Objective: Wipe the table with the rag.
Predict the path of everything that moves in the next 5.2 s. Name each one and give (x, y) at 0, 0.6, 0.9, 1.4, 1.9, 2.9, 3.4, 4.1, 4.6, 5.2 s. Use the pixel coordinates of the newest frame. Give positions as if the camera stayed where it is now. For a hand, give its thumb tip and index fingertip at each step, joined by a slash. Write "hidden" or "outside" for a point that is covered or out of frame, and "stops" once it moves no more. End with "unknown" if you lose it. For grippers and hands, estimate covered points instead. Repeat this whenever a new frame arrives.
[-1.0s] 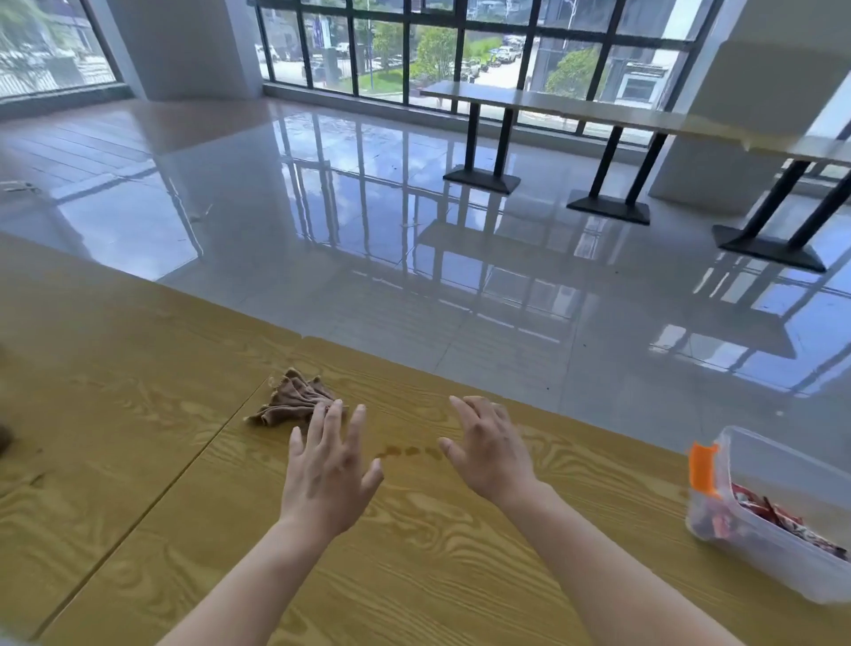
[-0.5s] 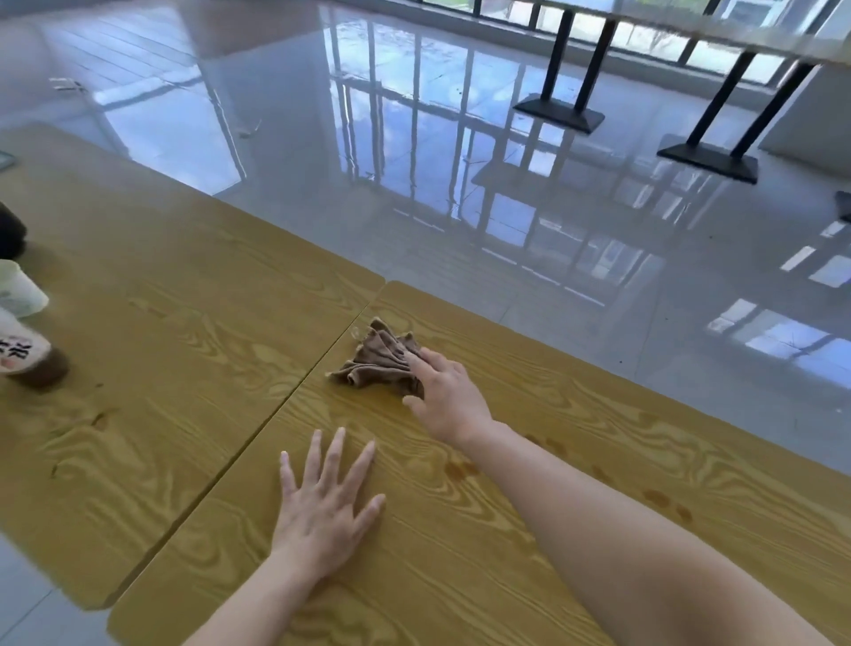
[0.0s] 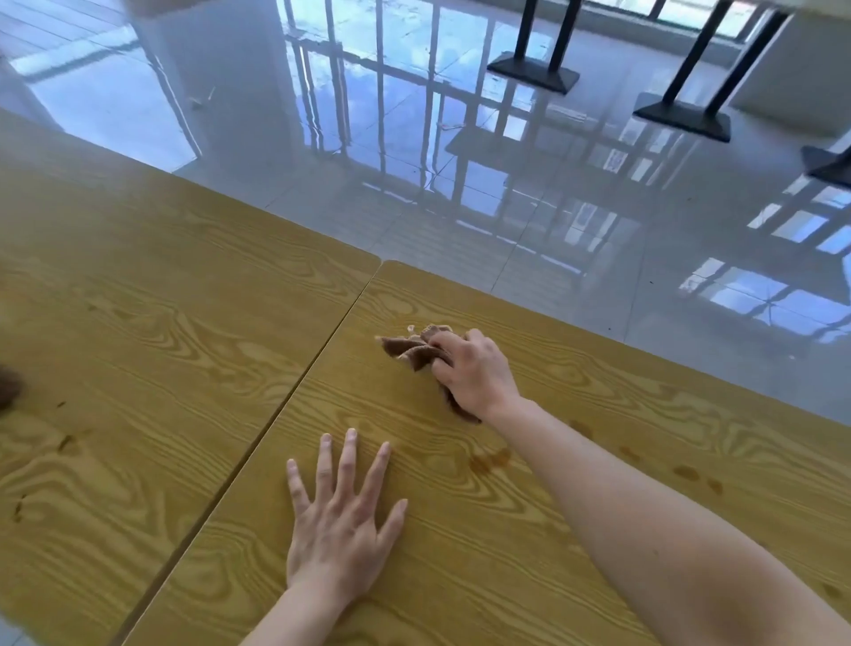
brown rag: (425, 357) (684, 569) outside outside outside outside outside outside (815, 543) (783, 484)
left hand: (402, 504)/(382, 447) (580, 600)/(562, 531) (596, 596)/(582, 523) (602, 590)/(589, 519) (601, 591)/(590, 520) (604, 592)/(593, 520) (603, 596)/(588, 523) stops
right hand: (435, 361)/(429, 344) (624, 579)/(628, 521) outside outside/(842, 638) outside/(834, 635) (797, 622)/(791, 574) (756, 604)/(749, 553) (765, 554)/(755, 511) (730, 524)/(724, 484) (696, 460)/(693, 430)

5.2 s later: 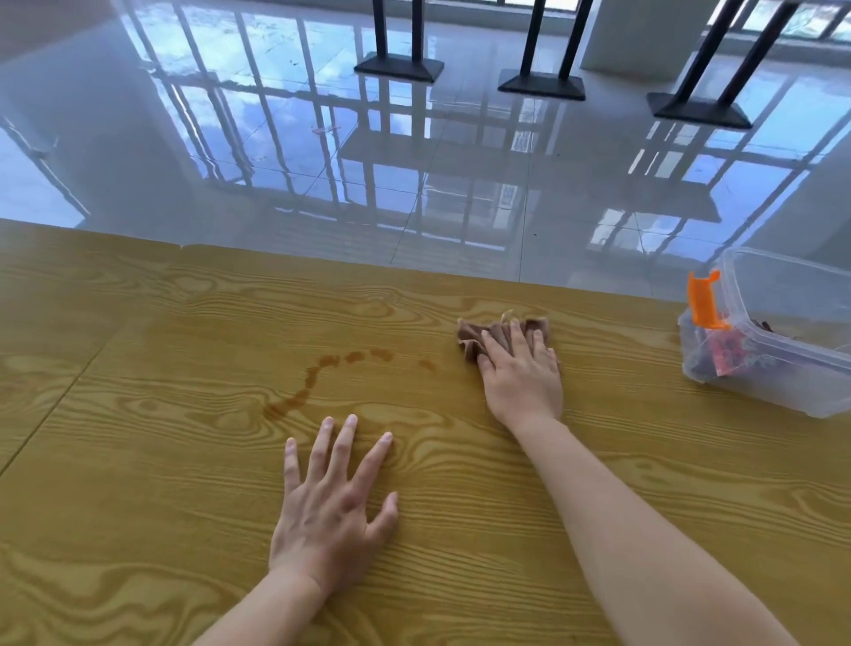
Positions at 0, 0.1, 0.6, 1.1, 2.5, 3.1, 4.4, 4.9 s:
brown rag: (503, 337) (459, 378) (410, 388) (369, 395) (308, 342) (271, 413) (404, 327) (378, 345)
left hand: (393, 497)/(385, 436) (393, 498)/(384, 437) (396, 495)/(385, 437) (239, 443)/(203, 388) (246, 445)/(205, 390) (228, 452)/(205, 398) (243, 452)/(219, 398) (229, 447)/(216, 400)
right hand: (481, 351)/(485, 328) (450, 410)/(445, 376) (411, 414)/(408, 378) (365, 427)/(363, 391) (298, 364)/(296, 339) (274, 446)/(264, 416) (381, 346)/(394, 321) (363, 369)/(369, 342)

